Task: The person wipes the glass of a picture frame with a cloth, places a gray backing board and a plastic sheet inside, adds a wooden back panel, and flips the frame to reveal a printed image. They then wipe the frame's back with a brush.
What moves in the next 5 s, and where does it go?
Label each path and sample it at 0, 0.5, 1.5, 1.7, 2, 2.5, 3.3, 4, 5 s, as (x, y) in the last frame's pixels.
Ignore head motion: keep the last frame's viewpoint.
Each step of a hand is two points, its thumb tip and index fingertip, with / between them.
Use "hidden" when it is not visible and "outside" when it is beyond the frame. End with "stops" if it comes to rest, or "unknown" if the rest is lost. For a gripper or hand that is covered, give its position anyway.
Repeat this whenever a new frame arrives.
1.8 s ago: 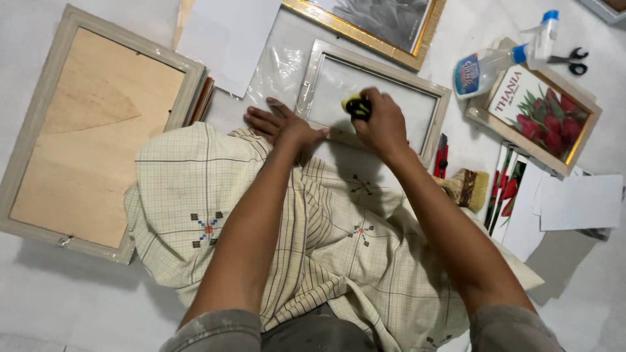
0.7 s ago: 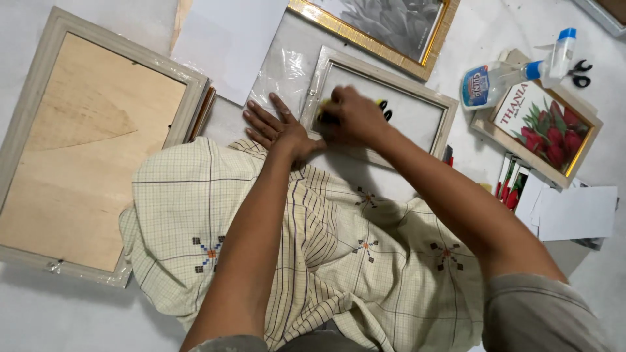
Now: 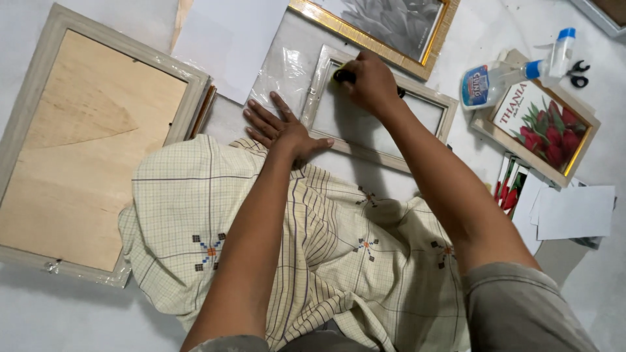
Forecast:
yellow and black cloth: (352, 77) (360, 102) (379, 126) (381, 140) (394, 100) (410, 103) (422, 125) (410, 150) (365, 155)
left hand: (329, 144)/(269, 94) (329, 144)/(267, 93) (331, 144)/(268, 93) (331, 146)/(269, 93) (332, 141)/(273, 96) (329, 145)/(267, 94) (328, 140)/(266, 94) (326, 141)/(263, 89) (373, 141)/(364, 136)
right hand: (346, 87)/(346, 75) (358, 113)/(353, 105) (374, 134)/(376, 126) (378, 148)/(379, 139) (393, 104)/(395, 96) (410, 106)/(412, 104) (423, 118)/(425, 116) (406, 136)/(408, 138) (394, 153)/(399, 135)

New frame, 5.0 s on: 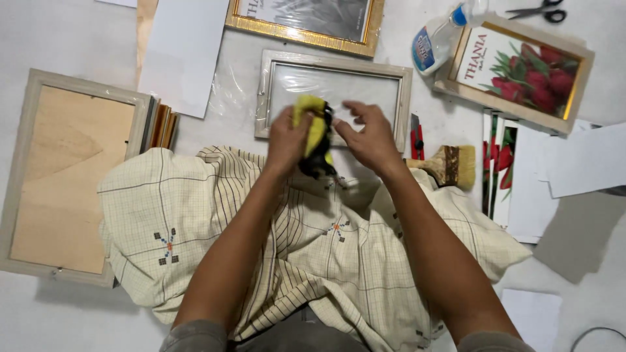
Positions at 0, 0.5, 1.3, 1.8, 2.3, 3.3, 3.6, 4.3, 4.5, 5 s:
yellow and black cloth: (315, 134) (270, 93) (255, 102) (308, 96) (315, 84) (322, 109) (310, 98) (266, 88) (248, 93) (220, 119)
left hand: (315, 118)/(311, 117) (295, 88)/(285, 71) (285, 75)/(283, 81) (340, 82)/(337, 91) (361, 93)/(355, 88) (363, 130)/(366, 123) (338, 124)/(343, 125) (294, 123)/(290, 117) (287, 120)/(284, 119) (260, 118)/(256, 118)
right hand: (335, 124)/(344, 108) (380, 85)/(383, 77) (414, 74)/(410, 69) (447, 67)/(436, 61) (465, 69)/(451, 64) (442, 74)/(429, 71) (440, 72)/(425, 70) (433, 73)/(421, 72) stops

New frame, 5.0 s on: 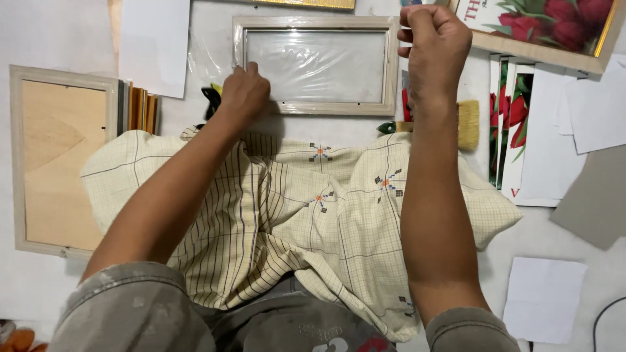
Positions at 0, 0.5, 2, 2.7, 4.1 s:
yellow and black cloth: (216, 98) (320, 98) (265, 35) (332, 47) (344, 61)
left hand: (256, 92)/(253, 92) (287, 89)/(286, 92) (258, 104)/(201, 91) (263, 109)/(202, 93) (264, 113)/(201, 96)
right hand: (417, 13)/(402, 15) (308, 73)/(307, 62) (259, 40)/(248, 31) (333, 57)/(334, 37) (347, 74)/(341, 60)

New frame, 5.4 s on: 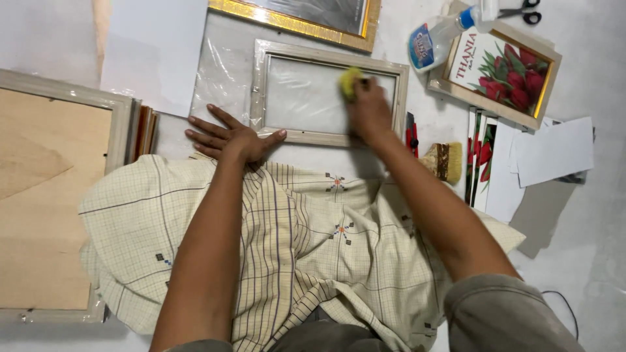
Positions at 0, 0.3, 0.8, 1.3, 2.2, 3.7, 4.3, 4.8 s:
yellow and black cloth: (354, 85) (358, 87) (300, 84) (350, 106) (350, 96) (370, 87) (345, 91) (299, 106)
right hand: (351, 105)/(354, 83) (351, 93)/(358, 80) (296, 96)/(289, 80) (357, 124)/(343, 105) (350, 111)/(349, 92) (373, 107)/(369, 84) (349, 109)/(344, 87) (302, 126)/(289, 101)

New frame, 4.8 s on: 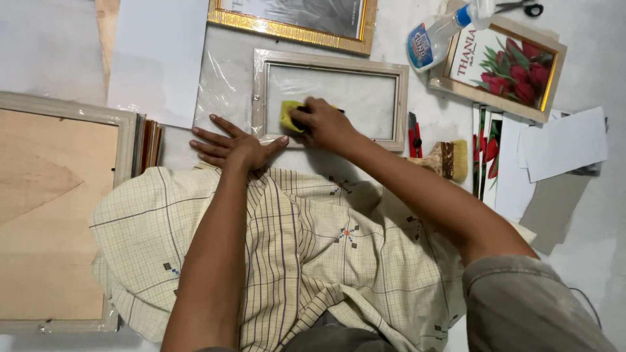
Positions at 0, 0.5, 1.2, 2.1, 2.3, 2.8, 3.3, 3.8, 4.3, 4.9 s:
yellow and black cloth: (298, 115) (327, 143) (358, 175) stops
gray backing board: hidden hidden hidden hidden hidden hidden hidden hidden (551, 146) (385, 53)
left hand: (287, 142)/(210, 119) (287, 137)/(207, 111) (288, 126)/(224, 104) (317, 127)/(291, 105) (319, 129)/(296, 109) (315, 131)/(303, 120) (316, 131)/(303, 121) (315, 128)/(301, 122) (319, 133)/(308, 120) (296, 81)/(296, 61)
right hand: (302, 135)/(288, 111) (333, 155)/(323, 140) (402, 142)/(404, 118) (453, 192)/(461, 190) (452, 196)/(459, 192) (462, 195)/(466, 188) (462, 163)/(460, 160) (474, 155)/(474, 160) (600, 156)/(604, 146) (444, 77)/(447, 76)

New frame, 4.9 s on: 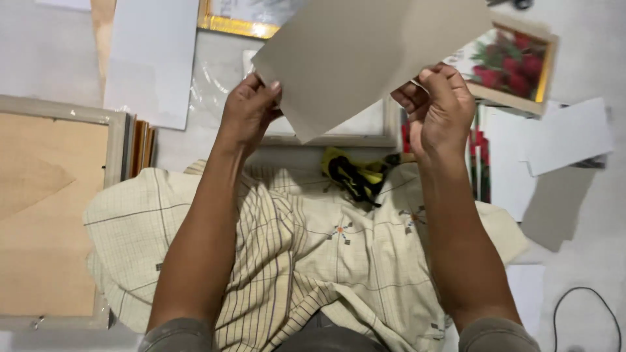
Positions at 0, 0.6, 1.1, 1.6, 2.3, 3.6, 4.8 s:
gray backing board: (367, 54) (325, 102) (329, 110) (320, 113) (315, 118) stops
left hand: (280, 87)/(283, 67) (261, 99)/(253, 86) (239, 112)/(219, 86) (293, 134)/(284, 110) (295, 149)/(288, 121) (291, 146)/(279, 120) (294, 146)/(280, 121)
right hand: (428, 74)/(432, 73) (393, 106)/(393, 95) (395, 115)/(392, 107) (379, 129)/(388, 114) (368, 137)/(380, 116) (359, 139)/(380, 112) (355, 141)/(370, 114)

